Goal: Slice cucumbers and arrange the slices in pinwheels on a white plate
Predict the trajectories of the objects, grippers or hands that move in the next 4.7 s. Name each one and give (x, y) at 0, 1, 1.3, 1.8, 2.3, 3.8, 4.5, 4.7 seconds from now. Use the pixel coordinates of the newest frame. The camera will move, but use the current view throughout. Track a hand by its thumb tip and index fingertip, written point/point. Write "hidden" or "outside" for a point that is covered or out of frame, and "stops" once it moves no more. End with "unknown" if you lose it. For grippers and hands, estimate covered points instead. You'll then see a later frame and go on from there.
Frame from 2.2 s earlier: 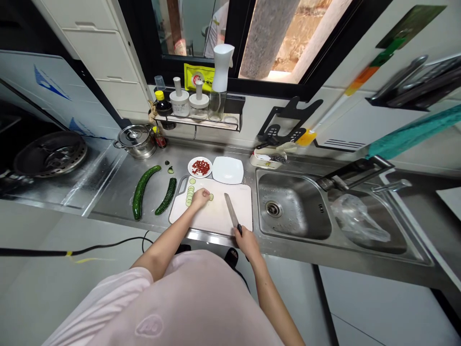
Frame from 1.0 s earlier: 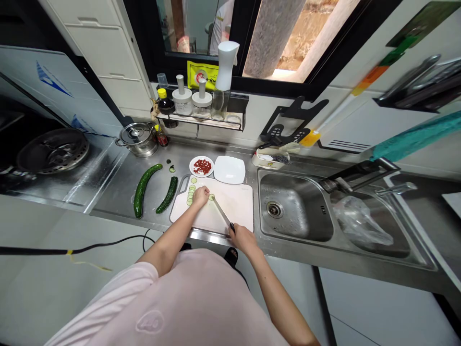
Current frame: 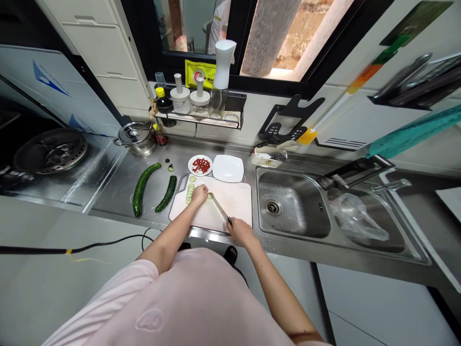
kitchen knife with black handle: (223, 212) (224, 216) (223, 213) (223, 212) (222, 212) (222, 213) (229, 217) (235, 213)
right hand: (228, 223)/(231, 226) (231, 230)/(234, 233) (228, 224)/(230, 227) (228, 223)/(230, 225) (227, 223)/(230, 225) (228, 225)/(230, 227) (234, 230)/(237, 234) (237, 226)/(241, 229)

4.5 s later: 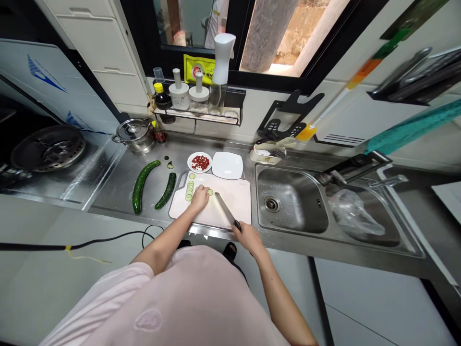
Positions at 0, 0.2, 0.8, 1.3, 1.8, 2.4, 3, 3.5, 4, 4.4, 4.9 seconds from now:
kitchen knife with black handle: (228, 213) (234, 209) (234, 206) (232, 206) (232, 206) (232, 205) (232, 206) (232, 205) (232, 206) (231, 207) (223, 210)
round cucumber slice: (210, 192) (210, 192) (210, 193) (188, 198) (187, 200) (188, 200) (188, 200) (188, 200) hidden hidden hidden
round cucumber slice: (192, 176) (192, 176) (192, 176) (192, 176) (192, 176) (192, 176) (192, 176) (193, 176) (210, 193) stops
left hand: (208, 194)/(210, 189) (209, 193)/(210, 190) (208, 192)/(209, 191) (191, 201)/(190, 197) (185, 200)/(185, 197) (186, 199)/(186, 196) (192, 179)/(191, 174) (192, 178)/(192, 175) (209, 190)/(213, 190) (208, 186)/(211, 184) (209, 188)/(209, 185)

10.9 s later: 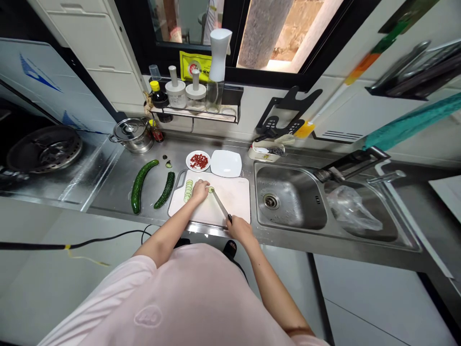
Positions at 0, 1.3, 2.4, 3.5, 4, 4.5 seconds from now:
kitchen knife with black handle: (223, 209) (230, 206) hidden (245, 203) stops
round cucumber slice: (211, 190) (204, 201) (188, 198) stops
left hand: (207, 188)/(210, 185) (204, 202)/(202, 202) (190, 199)/(192, 196) (215, 175)/(211, 172) (216, 172)/(215, 172) (216, 177)/(215, 178)

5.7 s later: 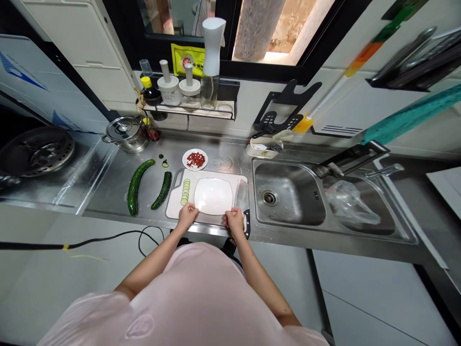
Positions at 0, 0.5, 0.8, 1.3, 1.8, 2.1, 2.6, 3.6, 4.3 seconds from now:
round cucumber slice: (184, 203) (184, 203) (184, 203) (182, 204) (183, 203) (183, 203) (191, 195) (183, 204) (185, 201)
left hand: (198, 210)/(196, 209) (197, 211)/(195, 209) (197, 210)/(195, 210) (183, 204)/(180, 203) (183, 204)/(180, 203) (182, 204)/(181, 204) (192, 196)/(188, 195) (185, 204)/(181, 203) (187, 200)/(183, 199)
right hand: (227, 212)/(232, 210) (226, 214)/(231, 211) (226, 213)/(230, 211) (231, 213)/(234, 209) (231, 213)/(232, 210) (230, 213)/(232, 210) (226, 206)/(226, 204) (189, 195)/(188, 197) (186, 197)/(186, 199)

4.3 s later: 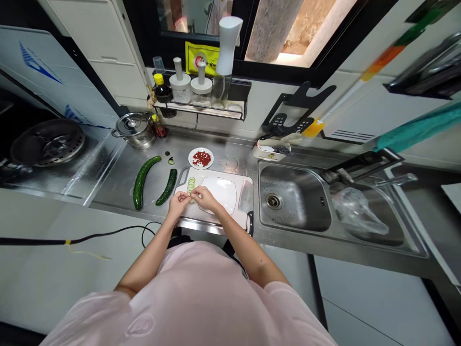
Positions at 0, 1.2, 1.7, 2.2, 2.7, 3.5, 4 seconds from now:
round cucumber slice: (192, 198) (213, 180) (215, 183) (218, 189) (218, 183) stops
left hand: (192, 198)/(188, 197) (216, 184)/(212, 180) (218, 185)/(215, 177) (218, 187)/(217, 180) (216, 185)/(219, 179) stops
right hand: (191, 195)/(191, 196) (219, 185)/(217, 186) (220, 185)/(219, 189) stops

